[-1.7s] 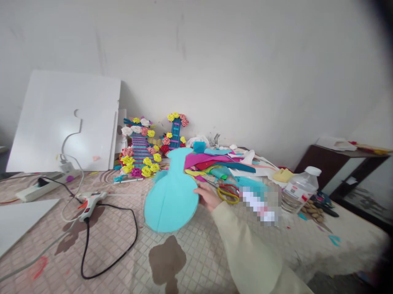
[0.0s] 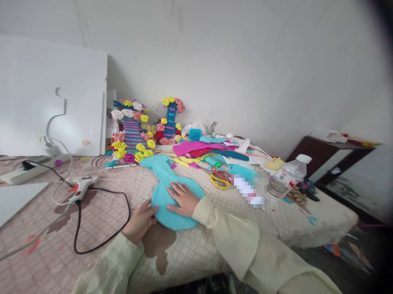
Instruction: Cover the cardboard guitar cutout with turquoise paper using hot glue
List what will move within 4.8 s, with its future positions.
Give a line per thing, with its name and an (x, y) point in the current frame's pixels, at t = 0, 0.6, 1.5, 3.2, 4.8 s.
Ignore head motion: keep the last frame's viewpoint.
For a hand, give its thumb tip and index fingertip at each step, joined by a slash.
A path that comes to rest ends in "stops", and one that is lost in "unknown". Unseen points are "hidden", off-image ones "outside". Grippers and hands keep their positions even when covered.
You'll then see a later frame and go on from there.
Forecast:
guitar-shaped cardboard cutout with turquoise paper: (172, 194) (168, 183) (164, 190) (168, 194) (141, 177)
white hot glue gun: (83, 186) (83, 186) (83, 186) (58, 167) (233, 187)
left hand: (161, 207)/(161, 198) (159, 203)/(157, 192) (167, 213)/(161, 204) (70, 198)/(55, 195) (80, 190)/(82, 192)
right hand: (167, 209)/(167, 189) (172, 206)/(167, 189) (176, 213)/(170, 194) (156, 257)/(146, 251) (220, 193)/(221, 186)

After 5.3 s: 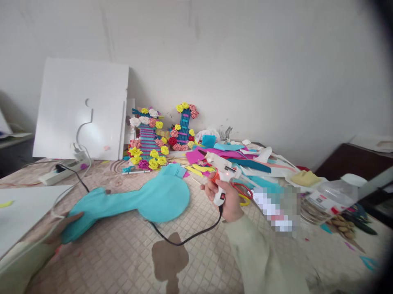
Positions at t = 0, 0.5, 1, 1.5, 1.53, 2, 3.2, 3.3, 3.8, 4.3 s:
guitar-shaped cardboard cutout with turquoise paper: (150, 190) (144, 198) (144, 195) (144, 193) (144, 192) (141, 195) (138, 197) stops
white hot glue gun: (222, 171) (219, 178) (216, 179) (216, 179) (216, 180) (210, 181) (198, 174) stops
right hand: (217, 181)/(212, 180) (217, 182)/(211, 181) (214, 182)/(208, 181) (212, 183)/(207, 180) (211, 183)/(206, 181) (203, 186)/(201, 189) (193, 181)/(194, 186) stops

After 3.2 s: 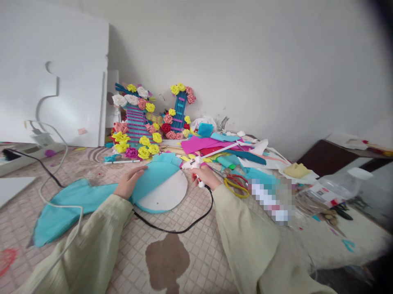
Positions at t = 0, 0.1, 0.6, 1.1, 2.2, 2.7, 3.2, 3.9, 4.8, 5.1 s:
white hot glue gun: (195, 165) (196, 164) (195, 164) (195, 164) (201, 169) (202, 172) (204, 176) (204, 182) (157, 189) (152, 187)
right hand: (191, 173)/(192, 178) (191, 172)/(192, 178) (190, 172)/(192, 178) (190, 172)/(194, 179) (195, 177)/(200, 183) (196, 181)/(202, 187) (200, 186)/(206, 193) (202, 194)/(208, 201) (157, 205)/(160, 211) (150, 204)/(154, 208)

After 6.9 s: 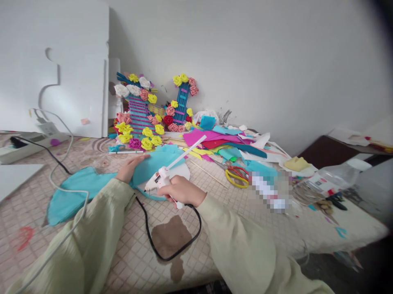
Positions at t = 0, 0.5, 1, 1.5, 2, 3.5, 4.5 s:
white hot glue gun: (160, 179) (164, 182) (169, 185) (174, 187) (180, 188) (199, 184) (201, 183)
right hand: (159, 195)/(167, 200) (163, 197)/(172, 202) (168, 200)/(177, 207) (173, 202)/(182, 209) (179, 204)/(188, 210) (197, 197)/(205, 203) (200, 197)/(204, 203)

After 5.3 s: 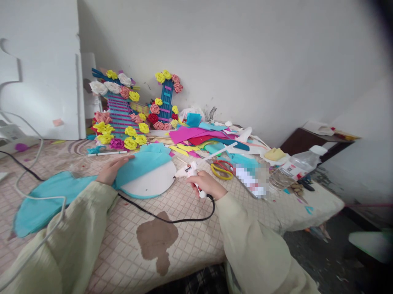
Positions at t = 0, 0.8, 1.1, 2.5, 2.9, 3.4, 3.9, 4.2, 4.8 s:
white hot glue gun: (190, 171) (190, 173) (196, 168) (41, 162) (39, 164) (27, 163) (20, 169) (28, 167) (28, 167)
thin wooden stick: (193, 169) (193, 169) (193, 169) (193, 169) (193, 169) (193, 169) (193, 169) (189, 164) (203, 156)
left hand: (129, 157)/(134, 157) (129, 157)/(134, 157) (130, 157)/(134, 157) (53, 177)/(50, 187) (55, 173)/(52, 177) (42, 175)/(31, 180) (33, 179)/(23, 177) (125, 168)/(124, 165) (138, 169)/(137, 171)
right hand: (187, 182)/(192, 187) (188, 184)/(193, 189) (192, 177)/(195, 185) (179, 206)/(171, 210) (207, 193)/(203, 197) (216, 191)/(213, 196) (212, 180)/(208, 187) (200, 170)/(199, 171) (206, 166)/(204, 166)

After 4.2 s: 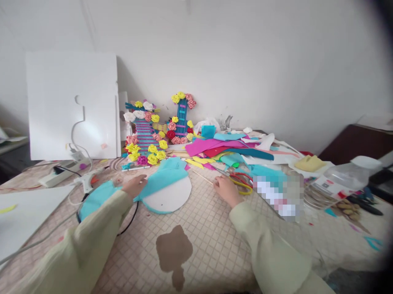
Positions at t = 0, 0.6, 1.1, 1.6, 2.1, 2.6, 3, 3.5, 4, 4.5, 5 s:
thin wooden stick: (204, 177) (217, 169) (176, 174) (174, 182) (176, 184) (178, 188) (181, 192) (179, 202) (179, 201) (172, 212) (166, 213)
left hand: (148, 181)/(148, 178) (158, 183)/(157, 185) (161, 202)/(163, 200) (162, 188)/(167, 187) (162, 194)/(170, 190) (164, 195)/(171, 194) (163, 196)/(171, 197) (159, 202)/(169, 204) (154, 202)/(165, 199) (141, 203)/(150, 197) (142, 211)/(150, 213)
right hand: (216, 183)/(214, 183) (222, 179)/(219, 179) (191, 172)/(188, 172) (187, 172)/(182, 173) (196, 180)/(186, 178) (196, 183)/(190, 184) (198, 189)/(192, 191) (199, 203)/(192, 204) (198, 211)/(191, 209) (196, 218)/(188, 218) (189, 213)/(182, 214)

